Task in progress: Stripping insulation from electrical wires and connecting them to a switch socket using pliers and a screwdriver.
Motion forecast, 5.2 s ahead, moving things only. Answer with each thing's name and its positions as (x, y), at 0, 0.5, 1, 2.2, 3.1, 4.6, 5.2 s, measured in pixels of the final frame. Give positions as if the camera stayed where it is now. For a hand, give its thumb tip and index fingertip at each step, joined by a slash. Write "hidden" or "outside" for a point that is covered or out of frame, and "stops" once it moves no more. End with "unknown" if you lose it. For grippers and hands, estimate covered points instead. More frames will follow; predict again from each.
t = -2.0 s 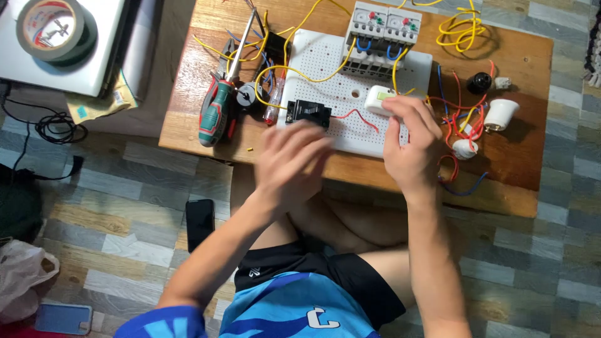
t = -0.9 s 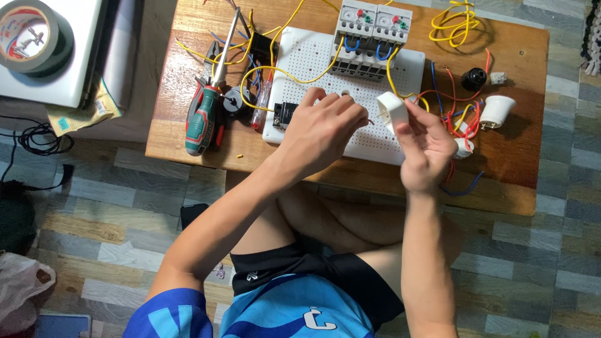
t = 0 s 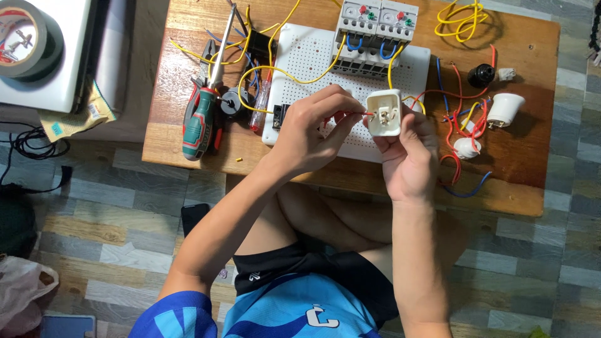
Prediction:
white switch with green rocker: (384, 113) (375, 110) (362, 117) stops
short red wire: (364, 114) (360, 104) (332, 118) (328, 141) (327, 137) (297, 130) (295, 133)
green-handled screwdriver: (205, 105) (205, 105) (205, 105) (204, 95) (256, 99) stops
red and black pliers: (208, 75) (208, 75) (208, 75) (208, 75) (203, 92) (270, 139) (269, 141)
left hand: (355, 113)/(364, 115) (349, 106)/(360, 106) (343, 115)/(354, 111) (209, 125)/(200, 105) (228, 127)/(191, 100) (253, 152)/(239, 165) (254, 151)/(237, 167)
right hand: (414, 118)/(403, 110) (375, 121)/(383, 115) (348, 129)/(357, 117) (307, 125)/(298, 118) (308, 119)/(298, 111) (300, 125)/(295, 128) (302, 129)/(294, 132)

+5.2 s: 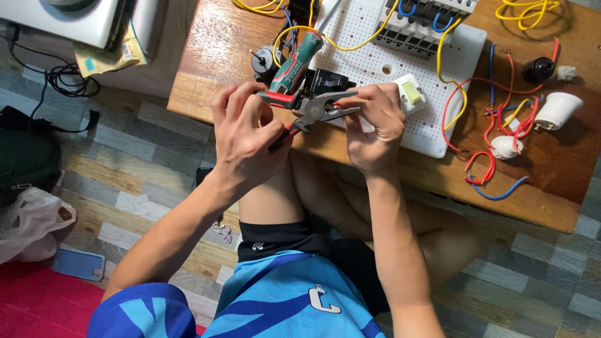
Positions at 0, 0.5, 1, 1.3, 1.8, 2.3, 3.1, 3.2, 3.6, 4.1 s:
left hand: (290, 119)/(271, 132) (288, 123)/(274, 134) (291, 123)/(273, 135) (285, 120)/(273, 124) (296, 118)/(290, 78) (299, 121)/(290, 75) (297, 130)/(292, 76) (299, 130)/(292, 76) (301, 128)/(294, 77) (292, 137)/(294, 106)
right hand: (342, 103)/(334, 105) (341, 106)/(332, 110) (339, 107)/(333, 112) (337, 107)/(331, 114) (339, 110)/(331, 115) (340, 108)/(334, 114) (341, 112)/(337, 115) (340, 110)/(335, 115) (340, 112)/(334, 118) (340, 108)/(339, 109)

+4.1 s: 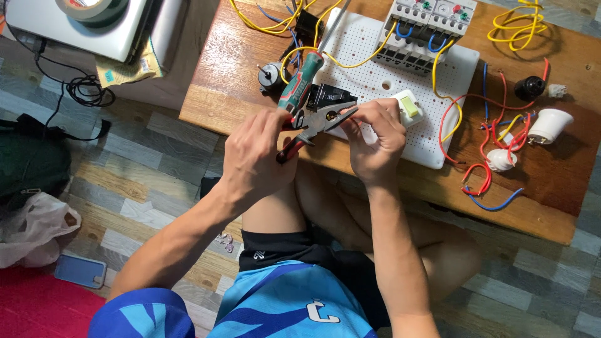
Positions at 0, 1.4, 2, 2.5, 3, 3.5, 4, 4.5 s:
short red wire: (337, 115) (340, 111) (338, 108) (338, 107) (344, 110) (346, 115) (344, 121) (346, 124)
red and black pliers: (311, 124) (265, 41) (245, 35) (245, 34) (220, 67) (306, 141) (322, 134) (324, 132)
left hand: (294, 143)/(295, 113) (250, 40)/(237, 61) (230, 49)/(234, 36) (204, 43)/(211, 35) (246, 115)/(251, 121) (324, 179)/(316, 184) (323, 161)/(305, 172) (315, 153)/(300, 162)
right hand: (339, 116)/(339, 116) (343, 113)/(344, 110) (342, 112)/(343, 109) (340, 111)/(341, 109) (346, 116)/(344, 111) (353, 118)/(342, 115) (350, 124)/(342, 119) (360, 161)/(343, 125)

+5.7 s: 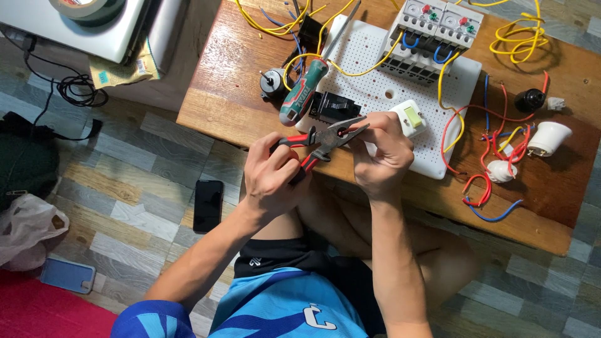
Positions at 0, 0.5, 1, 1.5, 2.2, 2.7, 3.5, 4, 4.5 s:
left hand: (308, 157)/(296, 170) (308, 159)/(298, 171) (311, 167)/(304, 170) (302, 151)/(293, 163) (308, 154)/(291, 167) (302, 149)/(288, 164) (298, 141)/(283, 157) (298, 143)/(284, 158) (302, 146)/(288, 158)
right hand: (348, 129)/(347, 135) (348, 128)/(350, 137) (349, 126)/(351, 138) (346, 128)/(339, 138) (349, 126)/(344, 131) (362, 175)/(335, 135) (340, 140)/(336, 135) (357, 160)/(334, 136) (345, 133)/(345, 138)

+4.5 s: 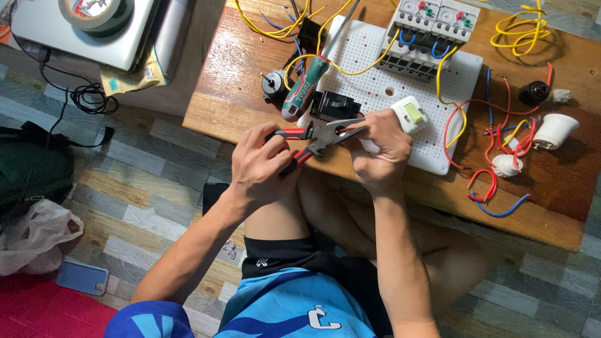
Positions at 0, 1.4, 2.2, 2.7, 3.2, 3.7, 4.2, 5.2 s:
short red wire: (343, 130) (340, 133) (333, 127) (334, 124) (332, 123) (332, 124) (336, 133) (337, 137)
left hand: (300, 146)/(287, 159) (300, 153)/(289, 168) (297, 159)/(283, 163) (308, 162)/(293, 165) (308, 162)/(298, 171) (308, 159)/(303, 173) (308, 161)/(294, 168) (310, 161)/(295, 169)
right hand: (343, 132)/(344, 137) (341, 133)/(342, 139) (327, 139)/(330, 144) (332, 132)/(338, 146) (336, 129)/(338, 144) (335, 130)/(335, 143) (342, 134)/(337, 135) (346, 153)/(340, 135)

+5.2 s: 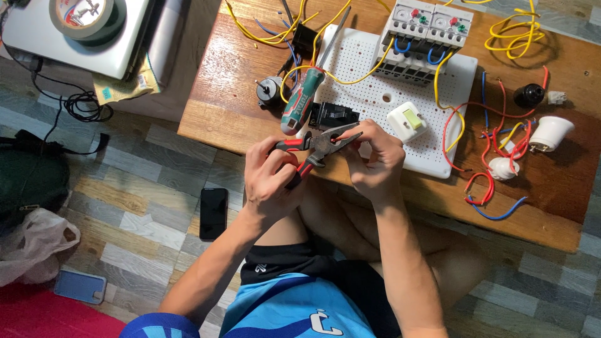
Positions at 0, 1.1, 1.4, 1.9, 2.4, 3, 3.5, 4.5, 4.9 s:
short red wire: (337, 140) (339, 139) (338, 138) (339, 138) (339, 139) (339, 142) (338, 140) (330, 131) (329, 131)
left hand: (310, 164)/(296, 173) (294, 160)/(290, 173) (298, 159)/(290, 174) (297, 159)/(290, 173) (287, 156)/(287, 172) (289, 161)/(286, 170) (291, 159)/(286, 170) (299, 163)/(288, 170) (309, 170)/(298, 180)
right hand: (346, 156)/(340, 138) (341, 139)/(338, 143) (340, 140)/(338, 149) (339, 138)/(339, 146) (337, 140)/(333, 148) (349, 152)/(331, 145) (352, 165)/(335, 140) (324, 142)/(328, 149) (328, 139)/(333, 149)

